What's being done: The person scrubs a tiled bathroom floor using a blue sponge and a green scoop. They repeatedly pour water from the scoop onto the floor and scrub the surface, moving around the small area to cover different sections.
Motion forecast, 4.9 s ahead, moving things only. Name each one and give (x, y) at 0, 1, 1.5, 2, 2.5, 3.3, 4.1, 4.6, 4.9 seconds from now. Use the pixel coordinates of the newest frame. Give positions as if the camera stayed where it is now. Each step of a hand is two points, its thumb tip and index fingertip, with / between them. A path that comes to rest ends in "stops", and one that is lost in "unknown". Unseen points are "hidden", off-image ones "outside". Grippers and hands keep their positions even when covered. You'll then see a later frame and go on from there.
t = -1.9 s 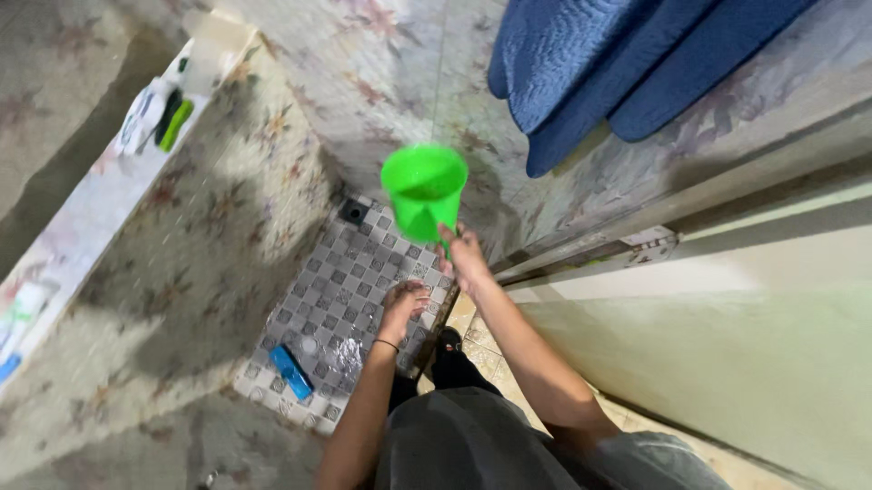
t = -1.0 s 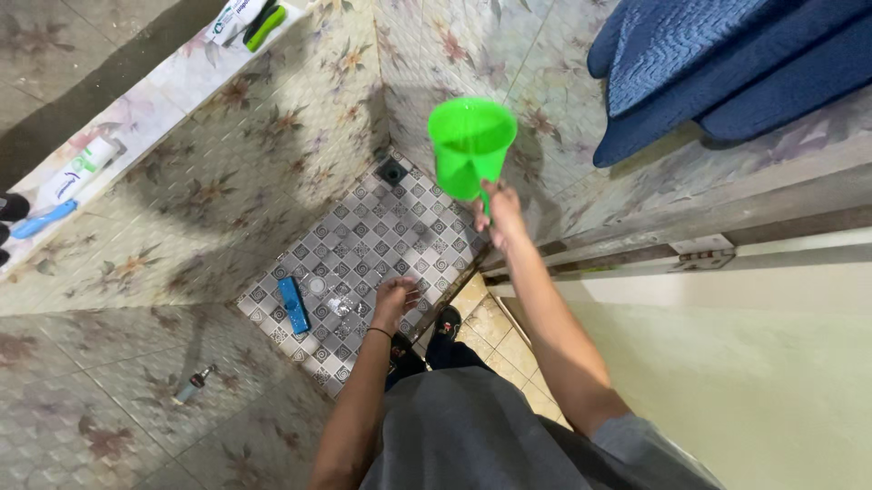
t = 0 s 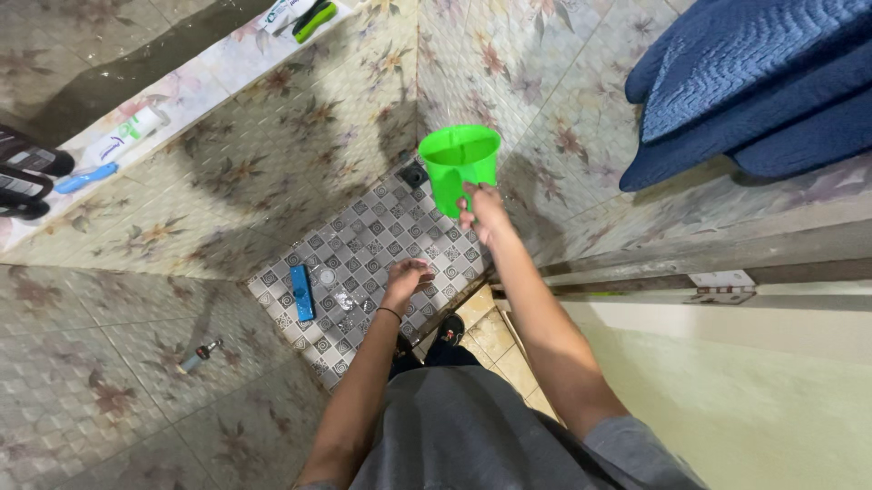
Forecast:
green plastic water scoop: (461, 169) (285, 119) outside (260, 59) (235, 84) outside (63, 221) (72, 295) (201, 254)
left hand: (424, 269)/(426, 265) (306, 174)/(308, 176) (213, 69)/(205, 58) (202, 38)/(191, 28) (209, 43)/(207, 43) (84, 220)/(79, 210) (128, 319)/(118, 311) (137, 340)/(125, 341) (120, 376)/(126, 376)
right hand: (466, 191)/(465, 188) (339, 193)/(336, 189) (223, 34)/(223, 25) (259, 75)/(261, 76) (245, 83)/(251, 81) outside (53, 194)/(57, 168) (102, 254)/(114, 233) (225, 238)/(233, 224)

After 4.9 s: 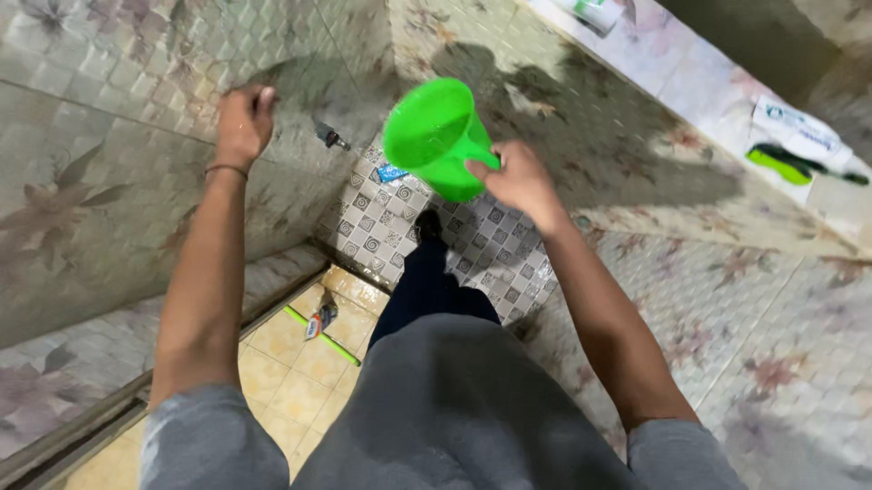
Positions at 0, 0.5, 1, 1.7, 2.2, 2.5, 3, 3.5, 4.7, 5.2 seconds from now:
green plastic water scoop: (440, 139) (472, 219) (456, 221) (461, 216) (476, 219) (474, 213) (484, 213) (481, 250) stops
round white drain cover: (430, 178) (430, 178) (430, 178) (432, 191) (445, 187) (455, 192) (473, 201) (493, 211) (540, 248) (567, 230)
left hand: (271, 87)/(272, 90) (368, 197)/(373, 195) (423, 212)/(423, 206) (431, 197)/(433, 191) (440, 199)/(446, 194) (448, 205)/(451, 198) (465, 200)/(470, 191) (492, 210)/(498, 197) (472, 235)/(483, 201) (473, 235)/(484, 201)
right hand: (469, 163)/(485, 158) (484, 253)/(496, 256) (456, 240)/(465, 245) (458, 233)/(467, 234) (465, 238)/(476, 236) (464, 236)/(472, 241) (480, 237)/(488, 238) (476, 281)/(474, 281) (523, 255)/(535, 250) (552, 235)/(562, 232)

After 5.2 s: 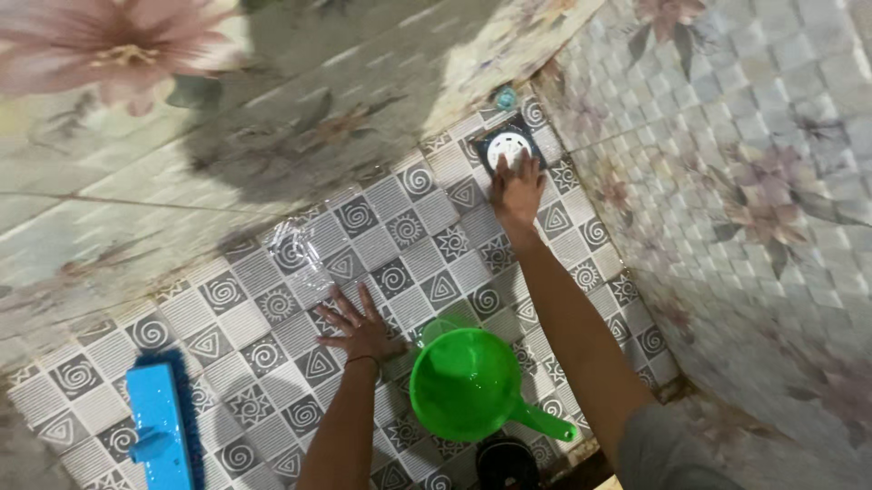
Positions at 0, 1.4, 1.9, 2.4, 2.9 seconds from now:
green plastic water scoop: (466, 382) (466, 382) (380, 364) (295, 391) (316, 379)
blue scrub brush head: (162, 430) (152, 450) (289, 409) (357, 386) (365, 368)
round white drain cover: (508, 151) (501, 173) stops
left hand: (413, 344)/(357, 284) (221, 369)/(159, 355) (311, 426)/(239, 402) (349, 409)/(320, 382) (349, 384)/(334, 364)
right hand: (497, 177)/(502, 155) (516, 361)/(506, 355) (432, 429)/(437, 390) (374, 443)/(387, 419) (396, 428)/(404, 405)

